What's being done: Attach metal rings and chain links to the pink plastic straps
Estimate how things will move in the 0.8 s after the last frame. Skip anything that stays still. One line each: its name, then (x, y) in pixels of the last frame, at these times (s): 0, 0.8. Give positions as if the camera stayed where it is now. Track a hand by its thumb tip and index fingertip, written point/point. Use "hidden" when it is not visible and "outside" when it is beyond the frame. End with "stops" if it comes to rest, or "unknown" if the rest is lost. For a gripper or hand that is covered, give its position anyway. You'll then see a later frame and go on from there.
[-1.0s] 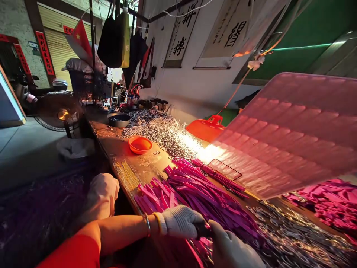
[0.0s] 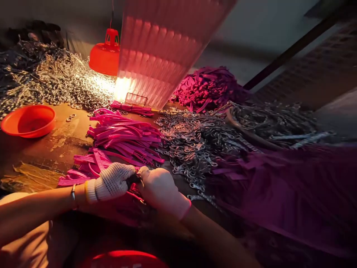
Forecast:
left hand: (134, 179)/(135, 182) (119, 156)/(124, 156)
right hand: (139, 179)/(143, 178) (180, 171)/(175, 165)

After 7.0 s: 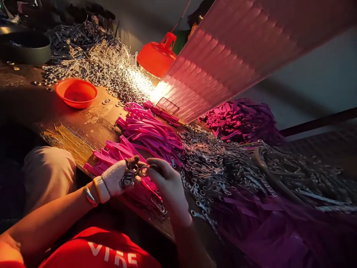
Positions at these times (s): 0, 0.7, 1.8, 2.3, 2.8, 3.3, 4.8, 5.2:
handful of metal clasps: (128, 179) (126, 185) hidden hidden hidden hidden hidden (143, 157)
metal ring clasp: hidden hidden (191, 173) (173, 162) hidden hidden hidden hidden
pink plastic strap: hidden hidden (160, 143) (150, 146) (140, 149) (141, 156) hidden hidden
left hand: (141, 161)/(143, 167) (145, 168)/(139, 174) (173, 155)/(167, 154) (170, 155)/(164, 159) (152, 168)/(148, 171) (152, 174)/(144, 176) (142, 160)/(143, 161) (160, 146)/(159, 156)
right hand: (147, 170)/(144, 164) (153, 173)/(147, 162) (195, 174)/(188, 170) (176, 166)/(173, 158) (156, 168)/(153, 162) (149, 173)/(148, 170) (176, 160)/(176, 155) (174, 160)/(172, 156)

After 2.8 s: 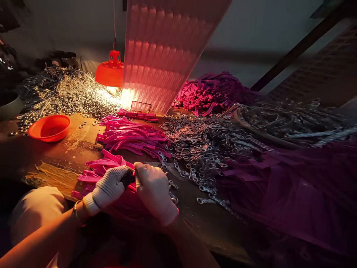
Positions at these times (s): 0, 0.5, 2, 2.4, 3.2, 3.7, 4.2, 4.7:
metal ring clasp: hidden hidden hidden hidden (131, 160) (132, 159) (121, 157) hidden
left hand: (133, 176)/(132, 180) (133, 182)/(128, 187) (127, 170)/(129, 172) (136, 152)/(140, 161) (133, 166)/(135, 165) (131, 160)/(132, 164) unknown
right hand: (139, 174)/(135, 169) (134, 182)/(134, 179) (165, 157)/(165, 153) (164, 159)/(161, 156) (133, 158)/(130, 153) (134, 155)/(134, 153) (122, 158)/(122, 155) (128, 155)/(130, 157)

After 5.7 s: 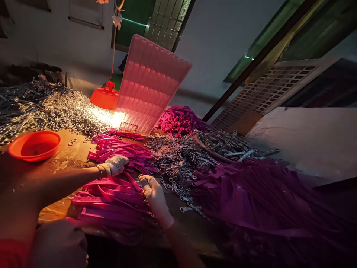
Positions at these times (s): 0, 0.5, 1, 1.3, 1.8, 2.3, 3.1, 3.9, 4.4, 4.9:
right hand: (142, 177)/(138, 178) (143, 173)/(138, 172) (132, 182)/(132, 182) (134, 186)/(133, 188) (137, 181)/(134, 177) (138, 190)/(137, 179) (161, 181)/(161, 181) (138, 182)/(134, 175) (144, 179)/(145, 173) (141, 179)/(138, 171)

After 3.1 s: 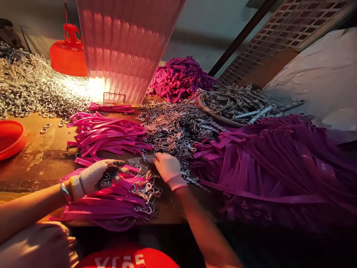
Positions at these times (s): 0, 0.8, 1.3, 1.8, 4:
handful of metal clasps: (107, 181) (103, 190) (103, 183) hidden (84, 170)
left hand: (120, 167)/(125, 165) (123, 179)/(133, 170) (115, 173)/(123, 168) (121, 172)/(119, 177) (94, 162)/(92, 159)
right hand: (153, 161)/(153, 161) (119, 176)/(115, 167) (128, 169)/(129, 161) (125, 168)/(121, 159) (102, 158)/(103, 161)

